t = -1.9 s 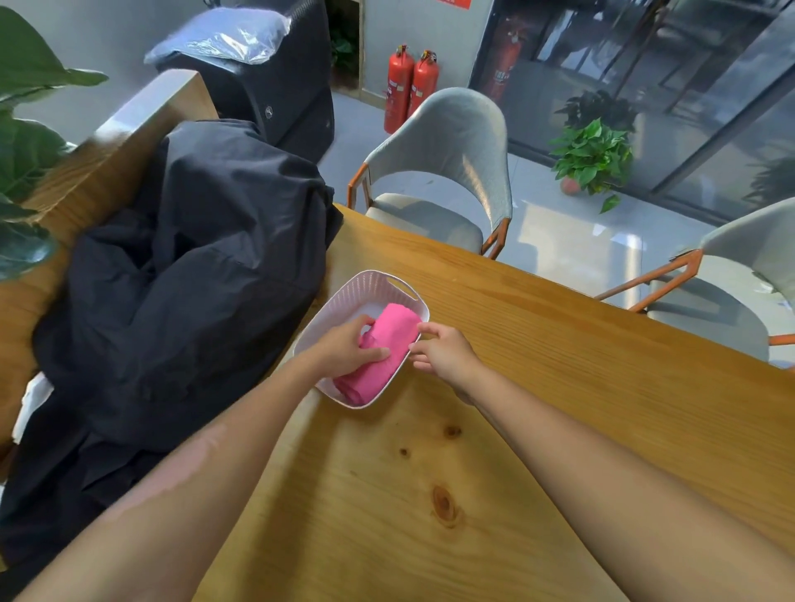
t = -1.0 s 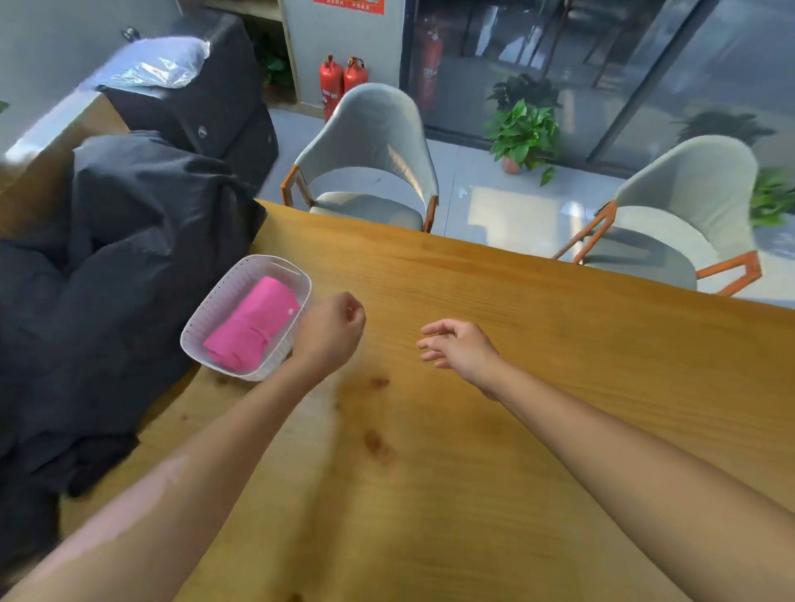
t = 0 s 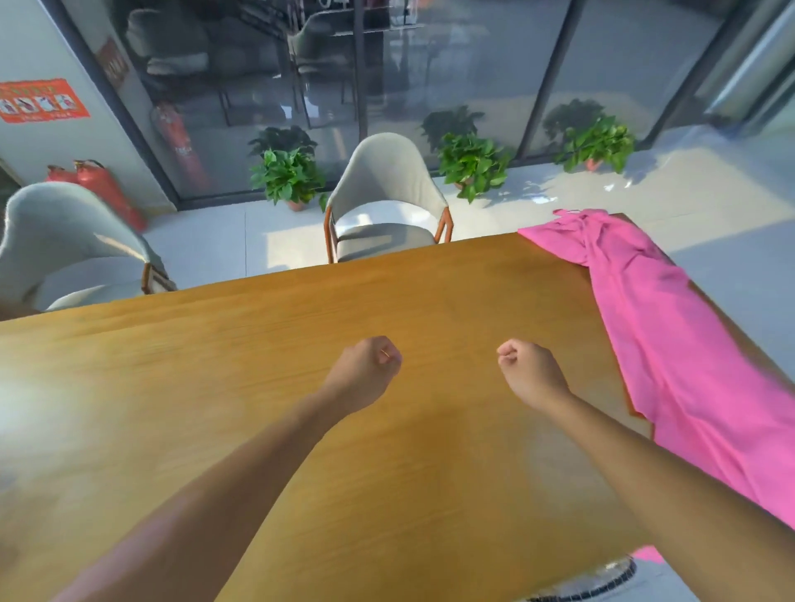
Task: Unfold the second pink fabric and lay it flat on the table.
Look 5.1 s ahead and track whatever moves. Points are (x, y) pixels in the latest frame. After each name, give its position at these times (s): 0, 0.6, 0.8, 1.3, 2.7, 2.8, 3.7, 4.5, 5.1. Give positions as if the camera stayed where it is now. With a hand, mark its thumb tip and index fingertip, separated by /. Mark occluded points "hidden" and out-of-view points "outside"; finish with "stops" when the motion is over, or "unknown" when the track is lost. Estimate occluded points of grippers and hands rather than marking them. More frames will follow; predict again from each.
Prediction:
pink cloth with hanging loop: (636, 360) (636, 360) (645, 366) (642, 360) (594, 352) (562, 364) (532, 362) (566, 374) (561, 376)
crumpled pink cloth: (702, 354) (702, 354) (702, 354) (702, 354) (714, 357) (702, 356) (685, 356) (717, 367) (734, 361)
left hand: (394, 359)/(403, 366) (496, 351)/(504, 363) (500, 352)/(509, 364) (501, 374)/(509, 385) (535, 345)/(512, 360) (486, 370)/(472, 369) (598, 419)/(587, 392) (565, 438)/(561, 432) (529, 337)/(526, 332)
right hand: (512, 359)/(502, 357) (641, 421)/(646, 410) (637, 415)/(646, 411) (626, 402)/(624, 403) (650, 405)/(638, 380) (658, 413)/(641, 384) (650, 436)/(630, 393) (730, 404)/(710, 390) (767, 403)/(744, 373)

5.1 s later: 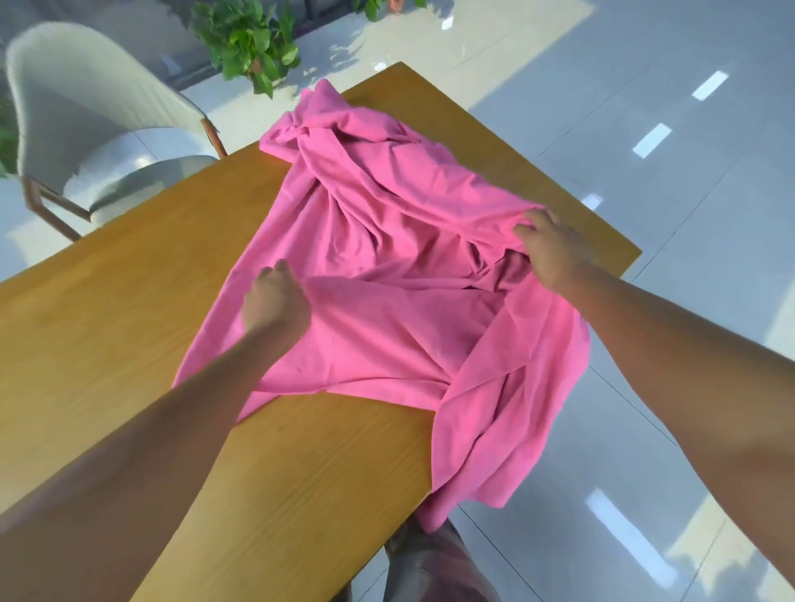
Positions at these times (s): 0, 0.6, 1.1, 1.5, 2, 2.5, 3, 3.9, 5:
pink cloth with hanging loop: (348, 310) (342, 307) (354, 318) (353, 302) (336, 299) (288, 318) (274, 322) (262, 314) (254, 334)
crumpled pink cloth: (503, 223) (508, 247) (526, 236) (533, 229) (527, 229) (499, 237) (499, 246) (460, 277) (462, 238)
left hand: (286, 286)/(286, 278) (438, 333)/(437, 324) (324, 300)/(329, 288) (307, 256)/(308, 237) (344, 316)/(353, 308) (376, 385)/(398, 350) (274, 384)/(265, 392) (255, 405)/(256, 403) (260, 297)/(282, 292)
right hand: (544, 253)/(523, 226) (547, 276)/(550, 249) (571, 233)/(576, 224) (579, 235)/(579, 222) (582, 222)/(570, 215) (555, 236)/(540, 221) (557, 247)/(544, 232) (492, 318)/(492, 259) (488, 229)/(480, 224)

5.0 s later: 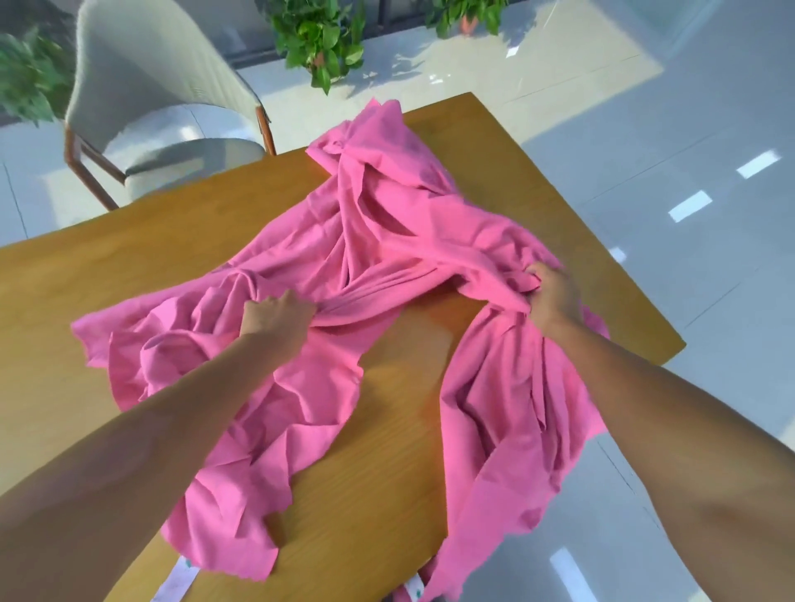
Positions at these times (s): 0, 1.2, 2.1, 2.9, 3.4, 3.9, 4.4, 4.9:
pink cloth with hanging loop: (267, 354) (305, 314) (267, 327) (212, 357) (180, 384) (148, 421) (104, 468) outside
crumpled pink cloth: (503, 292) (501, 241) (502, 232) (491, 199) (399, 292) stops
left hand: (282, 317)/(305, 313) (333, 265)/(334, 252) (231, 300)/(232, 299) (228, 282)/(241, 259) (149, 306)/(129, 281) (24, 404)/(12, 421) outside outside
right hand: (535, 291)/(527, 284) (443, 147)/(440, 151) (448, 202)/(456, 164) (406, 207)/(406, 194) (281, 251)/(304, 242) (274, 268)/(293, 239) (99, 349)/(75, 361) outside

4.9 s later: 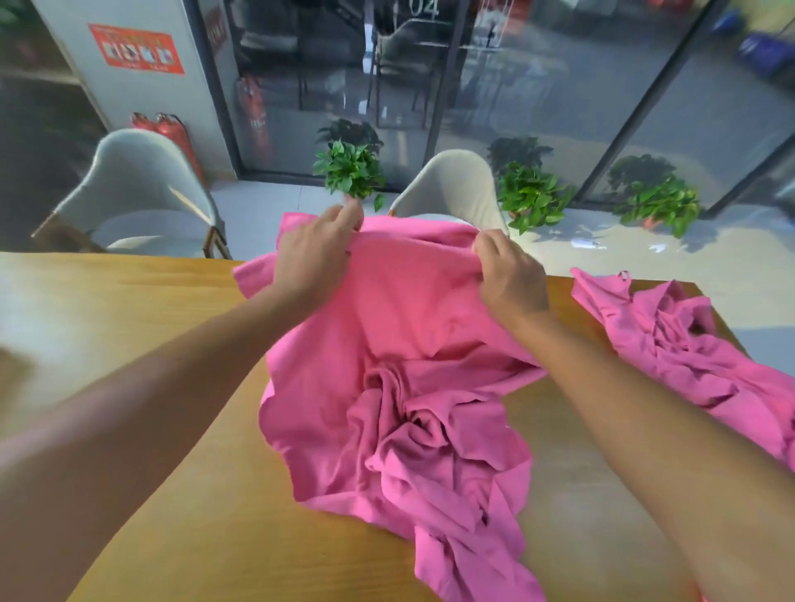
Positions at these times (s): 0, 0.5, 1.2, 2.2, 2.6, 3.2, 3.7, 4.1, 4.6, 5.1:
pink cloth with hanging loop: (404, 379) (395, 438) (408, 452) hidden hidden hidden hidden outside (242, 487) (297, 377)
left hand: (334, 250)/(351, 238) (339, 414)/(339, 398) (306, 391)/(292, 397) unknown
right hand: (492, 273)/(482, 264) (431, 411)/(434, 396) (482, 415)/(482, 404) unknown

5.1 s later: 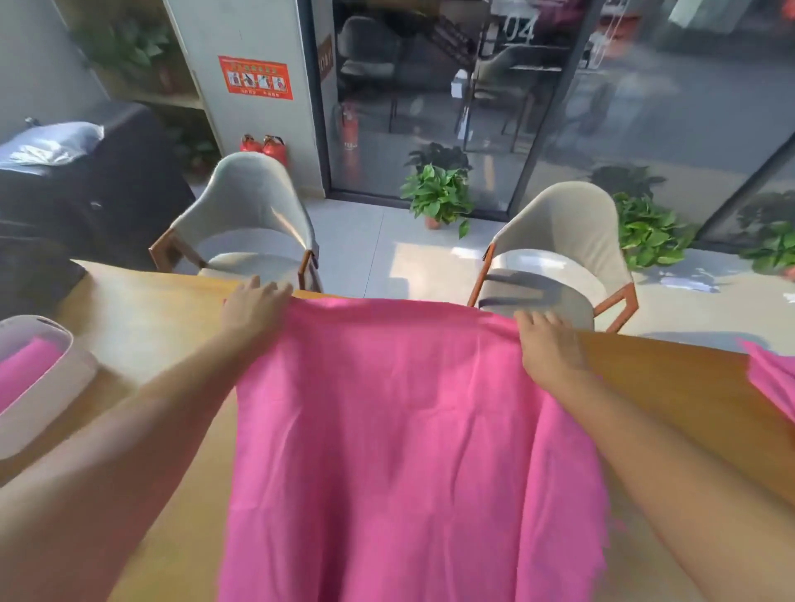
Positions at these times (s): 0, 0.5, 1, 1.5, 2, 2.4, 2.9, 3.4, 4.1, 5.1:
pink cloth with hanging loop: (410, 459) (417, 510) (358, 473) (329, 455) (308, 423) (322, 436) (315, 456) (354, 457) (392, 429) (402, 432)
left hand: (270, 307)/(281, 296) (322, 407)/(296, 381) (283, 359)/(270, 335) (252, 327)/(252, 329) (229, 276)/(233, 269) (328, 352)/(336, 333) (419, 407)/(425, 378) (440, 413)/(439, 380) (491, 410)/(493, 378) (529, 402)/(527, 367)
right hand: (534, 343)/(520, 322) (399, 404)/(403, 385) (359, 368)/(373, 340) (362, 334)/(365, 333) (331, 288)/(335, 287) (399, 344)/(409, 332) (512, 449)/(523, 461) (577, 385)/(583, 394) (574, 343)/(577, 323) (588, 342)/(594, 349)

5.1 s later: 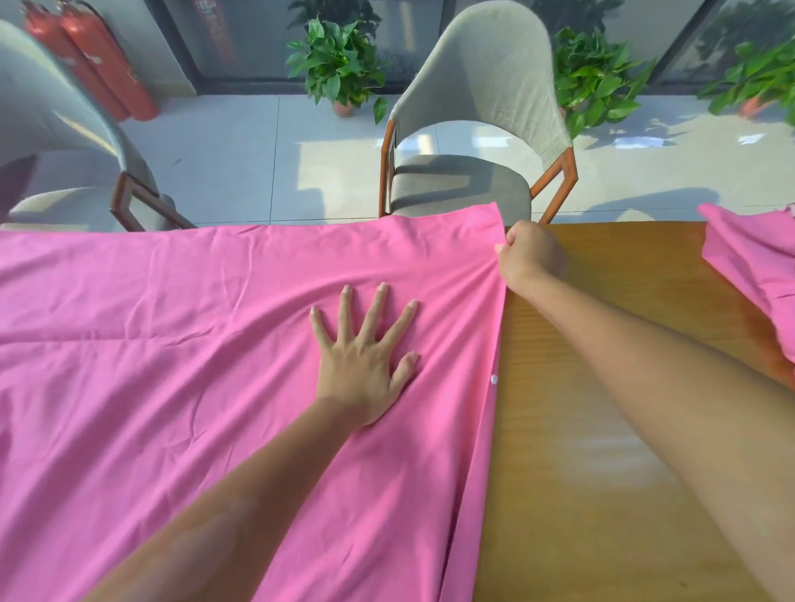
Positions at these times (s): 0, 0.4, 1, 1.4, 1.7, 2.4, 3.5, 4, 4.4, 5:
pink cloth with hanging loop: (236, 428) (248, 426) (166, 577) (183, 583) (166, 594) outside outside outside outside outside
left hand: (415, 348)/(410, 299) (427, 331)/(417, 283) (377, 568)/(350, 484) outside/(344, 523) outside/(349, 560) outside outside outside outside outside
right hand: (502, 242)/(509, 250) (495, 250)/(524, 228) (497, 539)/(528, 508) (586, 588)/(593, 588) outside outside outside outside outside outside

